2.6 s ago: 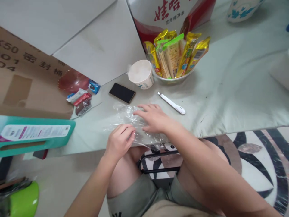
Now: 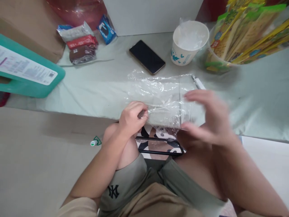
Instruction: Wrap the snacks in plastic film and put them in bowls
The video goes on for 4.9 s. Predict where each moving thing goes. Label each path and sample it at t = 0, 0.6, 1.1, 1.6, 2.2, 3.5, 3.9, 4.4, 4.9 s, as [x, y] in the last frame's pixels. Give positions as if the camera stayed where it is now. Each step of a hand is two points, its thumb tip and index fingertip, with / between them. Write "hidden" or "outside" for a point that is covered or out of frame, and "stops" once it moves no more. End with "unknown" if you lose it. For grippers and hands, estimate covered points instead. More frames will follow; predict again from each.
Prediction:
clear plastic film sheet: [160, 99] [150, 95] [169, 92] [154, 101] [149, 103] [178, 89] [182, 94] [172, 90] [179, 89]
left hand: [144, 112]/[146, 114] [139, 106]/[140, 107] [141, 113]/[145, 109] [123, 98]/[125, 104] [122, 101]/[117, 89] [171, 83]/[172, 84] [164, 80]/[167, 85] [171, 81]/[162, 64] [172, 83]/[169, 81]
right hand: [170, 130]/[166, 108] [162, 116]/[157, 115] [194, 90]/[191, 98] [186, 97]/[191, 83] [156, 123]/[146, 115] [187, 83]/[185, 86] [200, 81]/[192, 78] [177, 90]/[182, 77] [191, 82]/[189, 80]

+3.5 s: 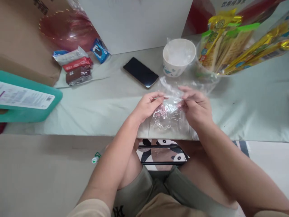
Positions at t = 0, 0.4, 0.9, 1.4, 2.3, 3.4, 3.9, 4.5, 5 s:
clear plastic film sheet: [174, 104] [179, 107] [169, 104] [176, 103] [169, 98] [167, 83] [184, 75] [183, 93] [176, 85]
left hand: [167, 99]/[168, 99] [160, 97]/[163, 101] [167, 96]/[156, 80] [167, 98]/[165, 96] [165, 95]/[156, 86] [162, 82]/[151, 81] [183, 83]/[175, 84] [174, 81]/[167, 90] [165, 88]/[158, 86]
right hand: [182, 97]/[180, 100] [195, 94]/[186, 90] [173, 104]/[176, 90] [186, 96]/[184, 93] [177, 102]/[179, 99] [184, 86]/[176, 85] [188, 85]/[185, 88] [188, 90]/[186, 88] [183, 91]/[183, 83]

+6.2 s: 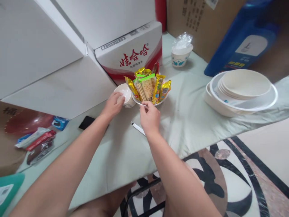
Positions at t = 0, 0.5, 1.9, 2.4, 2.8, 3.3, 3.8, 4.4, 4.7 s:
clear plastic film sheet: [124, 93] [150, 80] [146, 74] [146, 74] [162, 73] [196, 48] [187, 46] stops
paper cup holding plastic film: [126, 96] [149, 82] [146, 76] [146, 76] [161, 77] [195, 53] [188, 52] stops
bowl of yellow and green snack packs: [148, 88] [179, 77] [181, 42] [184, 39] stops
left hand: [124, 97]/[125, 95] [148, 82]/[148, 83] [185, 61]/[190, 61] [176, 74]/[181, 66] [163, 90]/[163, 80] [194, 64]/[192, 57] unknown
right hand: [142, 105]/[139, 104] [167, 99]/[169, 92] [182, 98]/[177, 98] [178, 99]/[177, 99] [157, 106]/[157, 105] [165, 104]/[166, 103] [163, 106]/[163, 104] [143, 132]/[140, 131] [131, 143]/[133, 142]

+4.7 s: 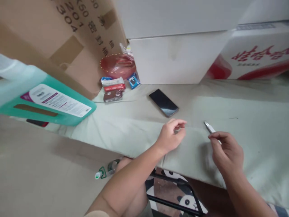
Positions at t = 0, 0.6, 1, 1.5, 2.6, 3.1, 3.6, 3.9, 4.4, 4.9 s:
pink translucent bowl: [117, 66] [117, 66] [117, 68] [136, 80] [215, 92] stops
film-wrapped red and white snack packs: [114, 85] [114, 85] [114, 85] [114, 85] [114, 85] [116, 95] [140, 106] stops
film-wrapped brown snack packs: [113, 96] [113, 96] [113, 96] [113, 96] [113, 96] [114, 105] [128, 119] stops
left hand: [183, 128]/[187, 123] [132, 106]/[135, 100] [130, 100]/[134, 97] [132, 105]/[131, 106] [133, 107]/[129, 110] [130, 109]/[125, 112] [167, 151]/[162, 150] [187, 143]/[174, 143] [227, 152]/[210, 156] outside
right hand: [212, 139]/[210, 138] [139, 99]/[138, 96] [123, 80]/[124, 79] [148, 109]/[145, 109] [116, 105]/[116, 93] [113, 111]/[111, 96] [144, 120]/[146, 112] [219, 156]/[221, 155] [283, 139]/[279, 139] unknown

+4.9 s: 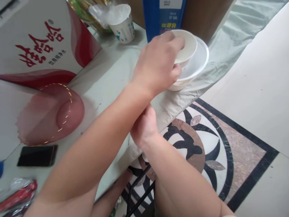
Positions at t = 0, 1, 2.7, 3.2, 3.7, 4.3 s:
white utility knife: [104, 141] [104, 141] [86, 150] [51, 155] [90, 147] outside
film-wrapped red and white snack packs: [19, 196] [19, 196] [8, 203] [4, 198] outside outside
empty paper cup with blue leaf print: [183, 48] [89, 97] [90, 153] [64, 170] [83, 141] outside
left hand: [171, 65]/[175, 60] [92, 124]/[100, 119] [34, 195]/[22, 181] [30, 191]/[20, 185] outside outside

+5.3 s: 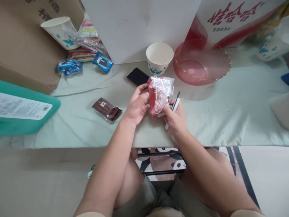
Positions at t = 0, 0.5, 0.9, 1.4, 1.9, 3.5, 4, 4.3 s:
white utility knife: [174, 108] [172, 105] [170, 102] [168, 106] [193, 107] [190, 106] stops
black smartphone: [138, 77] [138, 77] [138, 77] [150, 82] [145, 82] stops
film-wrapped red and white snack packs: [160, 95] [153, 94] [155, 96] [135, 86] [150, 101] [152, 110] [156, 112] [158, 117]
left hand: [148, 91]/[145, 86] [157, 104]/[141, 81] [153, 105]/[153, 92] [137, 90]/[126, 84] [139, 95]/[131, 89] [136, 92]/[131, 99] [129, 91]/[127, 96] [132, 88]/[131, 94]

